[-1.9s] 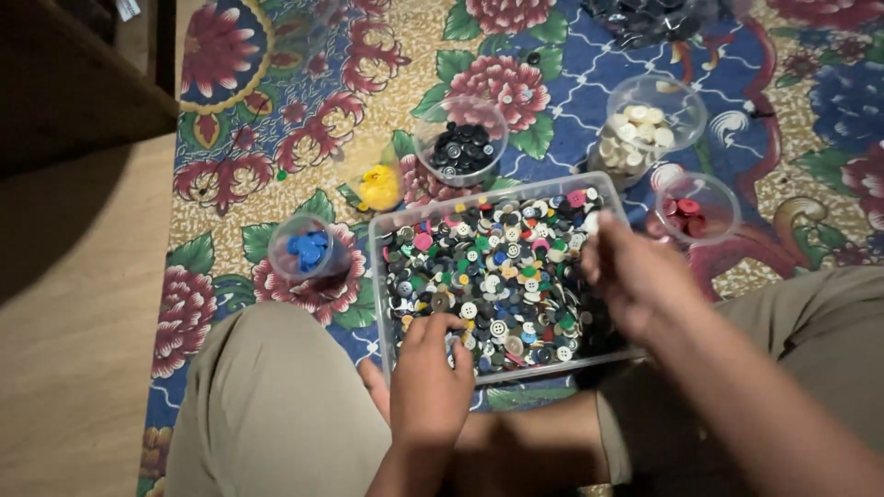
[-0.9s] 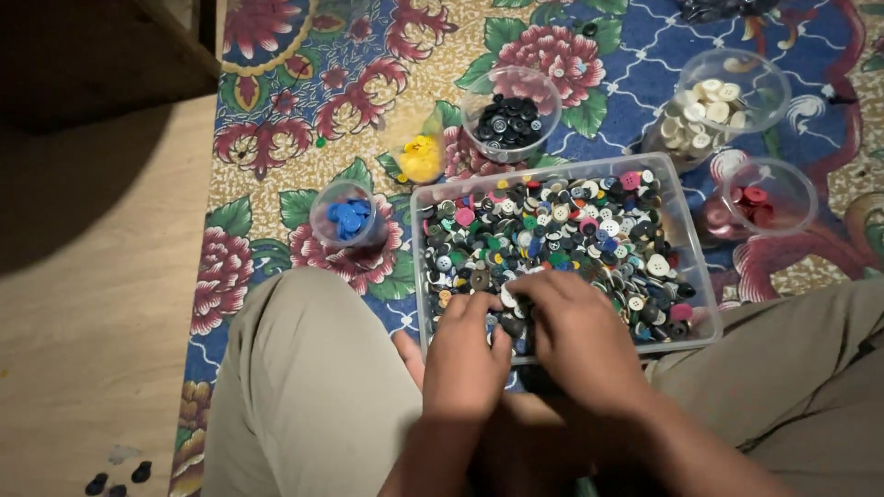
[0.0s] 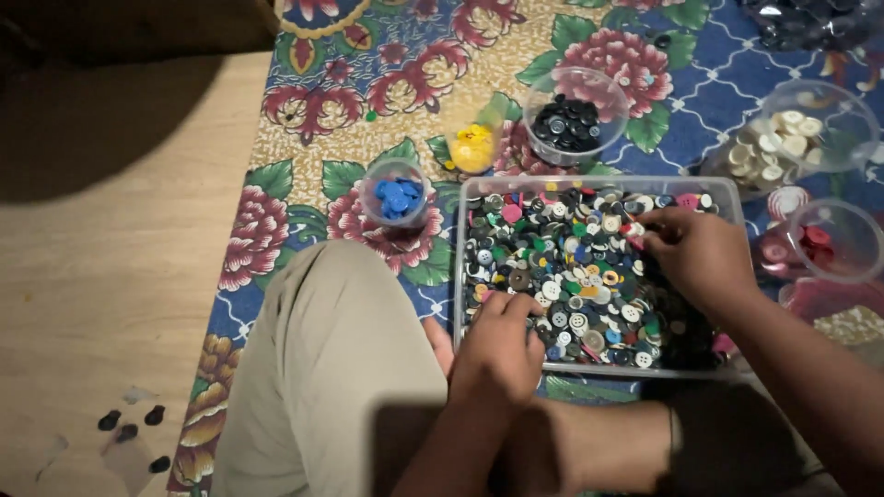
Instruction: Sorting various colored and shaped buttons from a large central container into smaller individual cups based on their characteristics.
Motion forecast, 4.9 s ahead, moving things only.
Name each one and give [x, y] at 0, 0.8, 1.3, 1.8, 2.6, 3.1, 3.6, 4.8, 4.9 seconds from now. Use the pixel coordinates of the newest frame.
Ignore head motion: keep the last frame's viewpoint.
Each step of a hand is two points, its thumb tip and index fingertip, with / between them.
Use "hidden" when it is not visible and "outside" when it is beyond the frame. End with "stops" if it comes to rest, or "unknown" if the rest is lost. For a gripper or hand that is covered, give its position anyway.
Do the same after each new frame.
white button: [635, 231] [690, 231] hidden hidden hidden hidden hidden hidden hidden
left hand: [533, 342]/[538, 312] [531, 332]/[540, 310] [530, 335]/[538, 314] [530, 341]/[539, 312] [551, 352]/[571, 320] [548, 333]/[566, 306] [622, 341]/[640, 311] [546, 280]/[546, 268] [549, 285]/[552, 269]
right hand: [652, 244]/[650, 221] [711, 239]/[697, 239] [763, 211]/[776, 182] [580, 312]/[566, 283] [633, 244]/[646, 223] [694, 238]/[684, 206] [731, 268]/[710, 250] [637, 314]/[628, 294] [622, 316]/[598, 307]

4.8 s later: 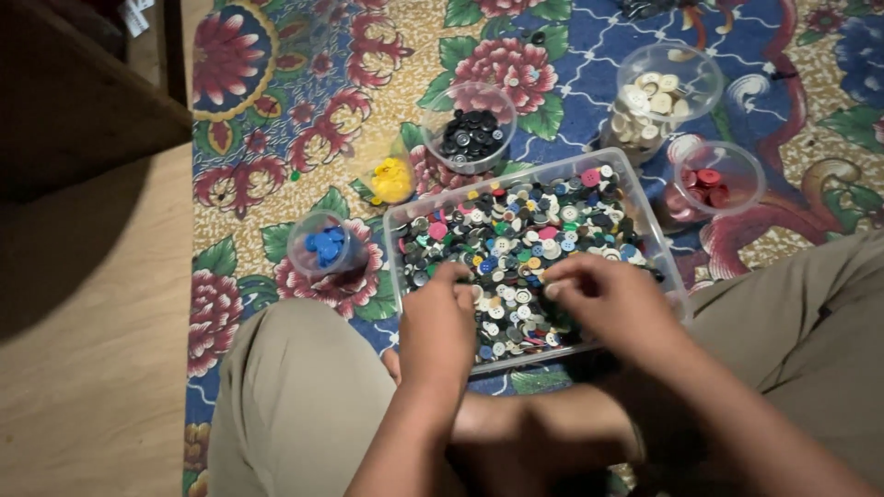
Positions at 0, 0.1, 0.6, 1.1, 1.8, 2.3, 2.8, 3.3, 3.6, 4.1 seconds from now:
left hand: [466, 290]/[467, 278] [469, 293]/[472, 278] [493, 322]/[487, 319] [566, 284]/[559, 275] [545, 297]/[541, 278] [474, 347]/[475, 306] [494, 329]/[516, 317] [463, 361]/[478, 360] [470, 329]/[481, 279] [508, 359]/[526, 352]
right hand: [559, 297]/[549, 281] [549, 303]/[526, 300] [532, 318]/[527, 303] [558, 289]/[540, 258] [672, 141]/[675, 154] [599, 267]/[570, 237] [582, 291]/[538, 285] [611, 326]/[567, 343] [594, 308]/[538, 283] [566, 342]/[527, 357]

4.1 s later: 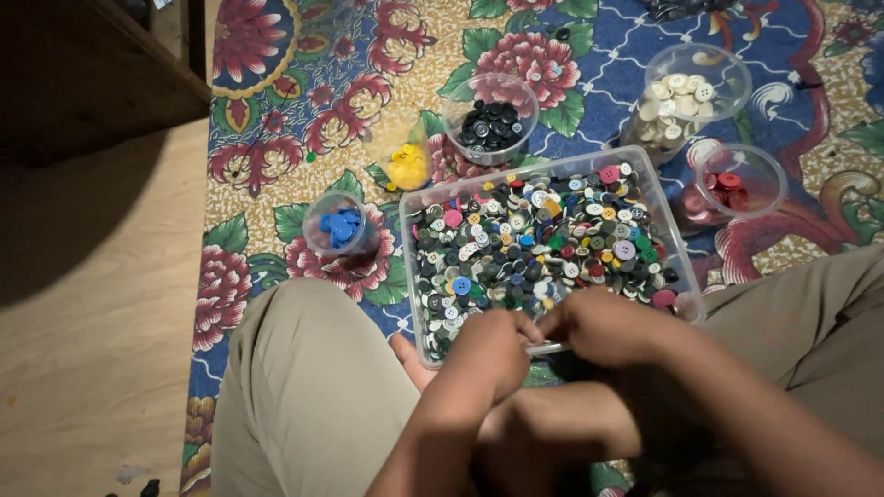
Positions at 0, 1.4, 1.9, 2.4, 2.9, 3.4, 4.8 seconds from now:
cream button: hidden [550, 321] [550, 289] [594, 250] hidden hidden hidden
left hand: [519, 349]/[537, 343] [495, 337]/[496, 315] [522, 333]/[496, 311] [520, 329]/[504, 304] [508, 322]/[500, 302] [508, 329]/[504, 305] [505, 306]/[493, 276]
right hand: [579, 336]/[538, 349] [568, 336]/[557, 322] [558, 296]/[559, 314] [601, 256]/[591, 261] [568, 317]/[554, 285] [582, 323]/[563, 296] [566, 316]/[552, 280]

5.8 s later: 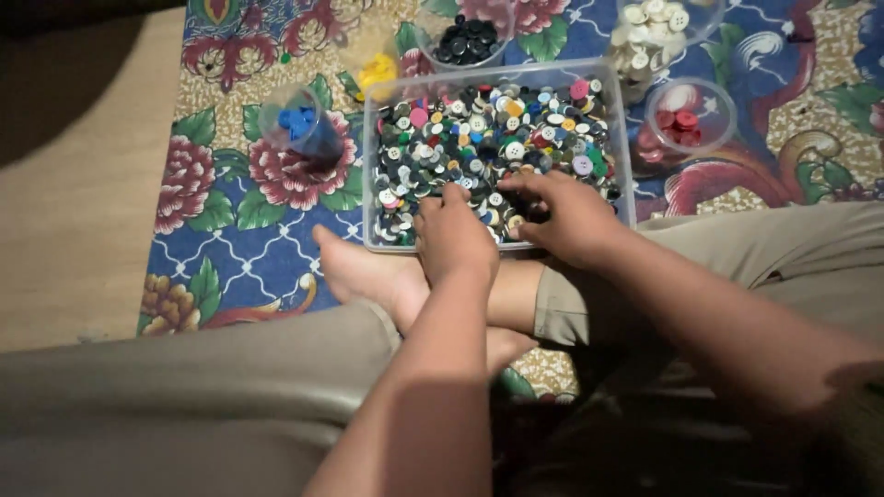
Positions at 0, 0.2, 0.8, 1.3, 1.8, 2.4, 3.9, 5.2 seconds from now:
left hand: [468, 226]/[466, 200] [480, 228]/[466, 204] [495, 235]/[468, 207] [481, 239]/[473, 211] [469, 228]/[463, 208] [504, 198]/[481, 180] [482, 216]/[469, 160] [482, 193]/[463, 151]
right hand: [515, 235]/[506, 188] [511, 235]/[503, 186] [503, 236]/[503, 215] [508, 224]/[500, 201] [500, 221]/[508, 178] [513, 201]/[520, 182] [499, 200]/[491, 184] [593, 116]/[587, 117]

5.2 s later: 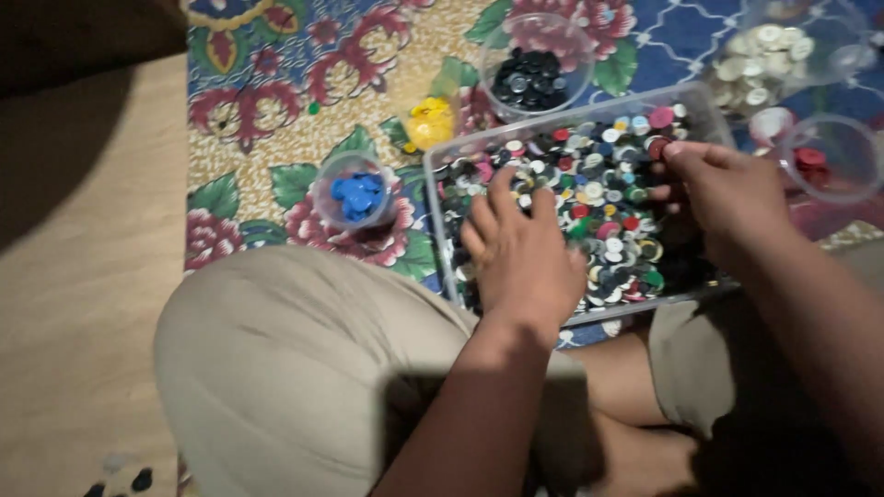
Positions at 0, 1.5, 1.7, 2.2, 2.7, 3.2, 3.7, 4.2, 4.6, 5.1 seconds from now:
red button: hidden hidden hidden hidden hidden hidden hidden [588, 191] [591, 189] [691, 170]
left hand: [570, 252]/[543, 206] [575, 264]/[550, 209] [559, 273]/[521, 211] [545, 270]/[542, 228] [535, 263]/[538, 229] [537, 265]/[542, 224] [543, 265]/[543, 225] [540, 267]/[544, 227] [534, 274]/[544, 229] [536, 273]/[542, 228]
right hand: [677, 152]/[664, 151] [580, 247]/[581, 209] [579, 252]/[583, 215] [607, 232]/[605, 210] [560, 172]/[566, 149] [608, 202]/[610, 198] [584, 192]/[577, 185] [625, 173]/[639, 180] [605, 200]/[597, 182] [595, 195]/[594, 196]

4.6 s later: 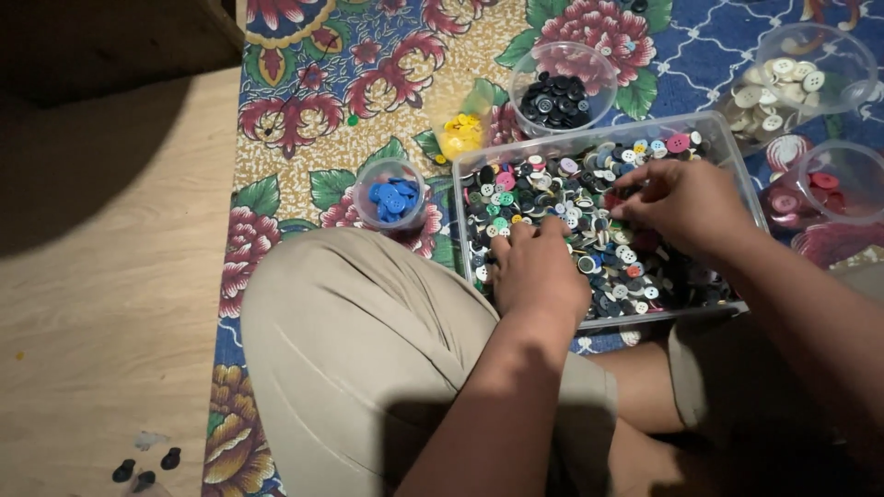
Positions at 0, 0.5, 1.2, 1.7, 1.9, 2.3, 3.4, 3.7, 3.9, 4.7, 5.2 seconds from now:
red button: [613, 202] [714, 186] outside hidden hidden hidden hidden hidden hidden hidden hidden
left hand: [554, 281]/[566, 238] [556, 280]/[564, 237] [574, 271]/[562, 236] [582, 275]/[564, 240] [582, 282]/[564, 239] [575, 266]/[566, 241] [563, 267]/[554, 219] [581, 251]/[579, 207] [574, 240]/[572, 194] [561, 236]/[561, 191] [559, 236]/[562, 204]
right hand: [628, 213]/[620, 194] [617, 207]/[616, 209] outside [650, 215]/[673, 180] [602, 271]/[604, 239] [595, 264]/[594, 234] [622, 259]/[629, 235] [590, 240]/[585, 208] [620, 237]/[612, 207] [597, 241]/[570, 214] [668, 186]/[652, 161]

